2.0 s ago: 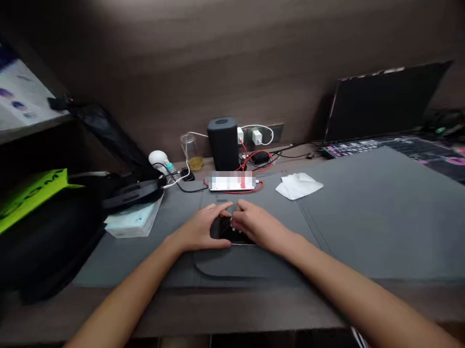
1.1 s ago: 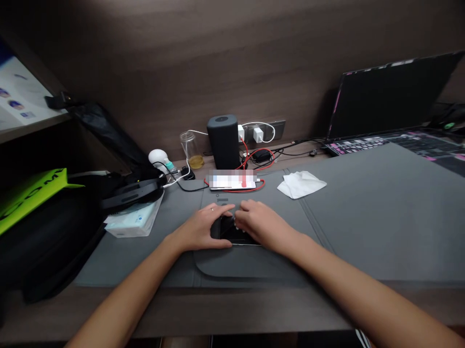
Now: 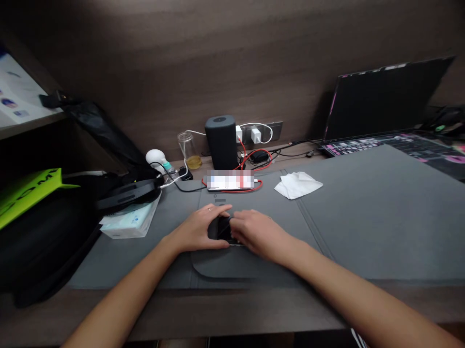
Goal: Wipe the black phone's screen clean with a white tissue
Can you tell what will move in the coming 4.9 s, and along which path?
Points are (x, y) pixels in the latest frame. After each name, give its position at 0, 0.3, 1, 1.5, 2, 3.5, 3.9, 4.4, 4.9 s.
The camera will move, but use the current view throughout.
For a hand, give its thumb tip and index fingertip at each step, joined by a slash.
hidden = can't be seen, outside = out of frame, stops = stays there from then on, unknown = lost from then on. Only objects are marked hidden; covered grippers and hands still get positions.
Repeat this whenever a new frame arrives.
small crumpled white tissue: hidden hidden hidden hidden (235, 228) (257, 222) (253, 226) (253, 225) (250, 236)
left hand: (228, 245)/(233, 207) (228, 245)/(233, 206) (227, 245)/(234, 207) (228, 245)/(235, 209) (228, 245)/(234, 212) (241, 235)/(243, 211) (241, 238)/(243, 213) (236, 237)/(240, 214) (236, 241)/(240, 216)
right hand: (236, 230)/(237, 234) (246, 218)/(246, 223) (232, 235)/(233, 238) (234, 232)/(235, 236) (231, 226)/(233, 229) (262, 236)/(251, 222) (257, 225)/(249, 225) (261, 241)/(245, 220) (258, 237)/(244, 235)

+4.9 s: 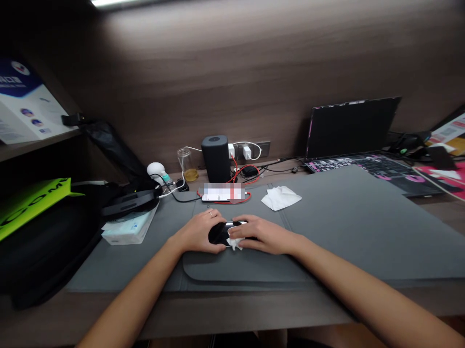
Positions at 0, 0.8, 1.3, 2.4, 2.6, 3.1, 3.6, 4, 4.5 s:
small crumpled white tissue: (235, 242) (236, 233) (239, 234) (232, 239) (235, 232) (235, 232) (235, 232) (233, 237) (239, 227)
right hand: (240, 243)/(230, 241) (239, 232)/(230, 231) (241, 232)/(231, 233) (240, 236)/(233, 236) (240, 230)/(235, 232) (240, 230)/(235, 231) (241, 230)/(236, 232) (239, 234)/(235, 236) (242, 227)/(237, 228)

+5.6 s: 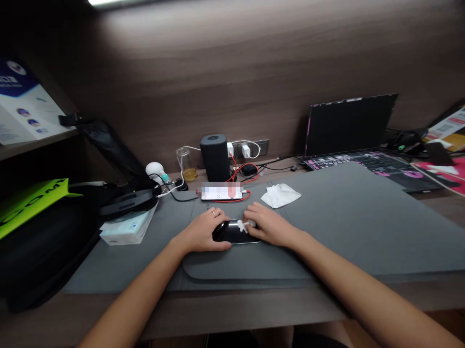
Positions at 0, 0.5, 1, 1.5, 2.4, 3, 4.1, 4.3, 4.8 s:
small crumpled white tissue: (243, 226) (238, 233) (243, 225) (236, 230) (234, 236) (243, 221) (238, 239) (239, 239) (241, 230)
right hand: (246, 227)/(246, 230) (243, 231)/(244, 233) (245, 226)/(244, 229) (242, 229)/(243, 231) (239, 231)/(238, 233) (244, 222)/(243, 224) (244, 239)/(243, 242) (244, 239)/(244, 241) (246, 230)/(247, 232)

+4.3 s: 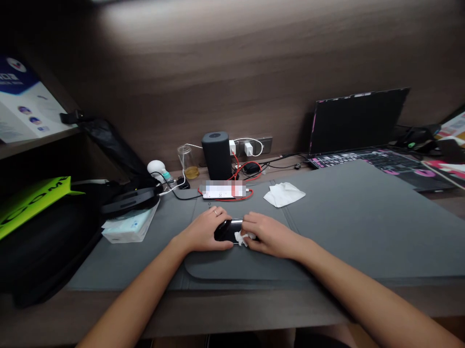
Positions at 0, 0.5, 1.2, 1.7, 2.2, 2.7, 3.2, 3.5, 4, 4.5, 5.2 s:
small crumpled white tissue: (241, 238) (244, 229) (247, 224) (249, 224) (250, 226) (250, 234) (252, 219) (255, 221) (255, 225) (251, 223) (248, 230)
right hand: (247, 238)/(247, 241) (249, 229)/(249, 231) (253, 223)/(252, 225) (251, 226)/(251, 227) (250, 229)/(253, 228) (249, 234)/(253, 232) (253, 222)/(258, 222) (255, 226)/(261, 224) (253, 226)/(258, 225) (249, 225)/(255, 225) (246, 229)/(246, 231)

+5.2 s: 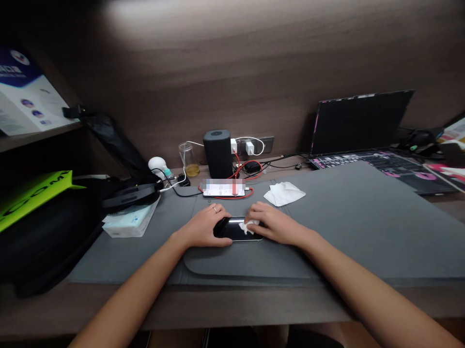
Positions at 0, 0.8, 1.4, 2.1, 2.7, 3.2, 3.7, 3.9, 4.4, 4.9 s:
small crumpled white tissue: (247, 227) (231, 227) (238, 227) (238, 224) (228, 228) (224, 230) (222, 229) (224, 227) (224, 228) (220, 229)
right hand: (245, 227)/(245, 229) (239, 253)/(226, 223) (240, 249)/(227, 215) (239, 245)/(227, 214) (237, 257)/(223, 224) (232, 263)/(221, 224) (231, 265)/(220, 222) (231, 262)/(221, 219) (229, 263)/(221, 222) (225, 264)/(217, 224)

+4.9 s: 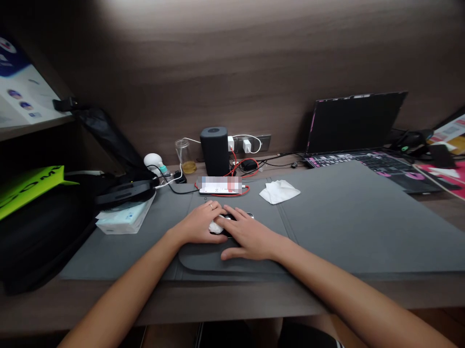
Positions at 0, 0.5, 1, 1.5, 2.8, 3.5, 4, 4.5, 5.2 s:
small crumpled white tissue: (216, 227) (215, 228) (213, 229) (228, 224) (237, 220) (236, 218) (227, 225) (221, 229) (214, 228)
left hand: (226, 238)/(228, 218) (225, 238)/(227, 219) (225, 237)/(228, 217) (221, 244)/(225, 213) (211, 240)/(213, 219) stops
right hand: (220, 262)/(213, 222) (219, 262)/(212, 220) (217, 262)/(208, 223) (232, 239)/(225, 223) (243, 221)/(239, 223) (238, 222)/(235, 219) (231, 227)/(221, 228) (225, 232)/(218, 234) (217, 230)/(216, 234)

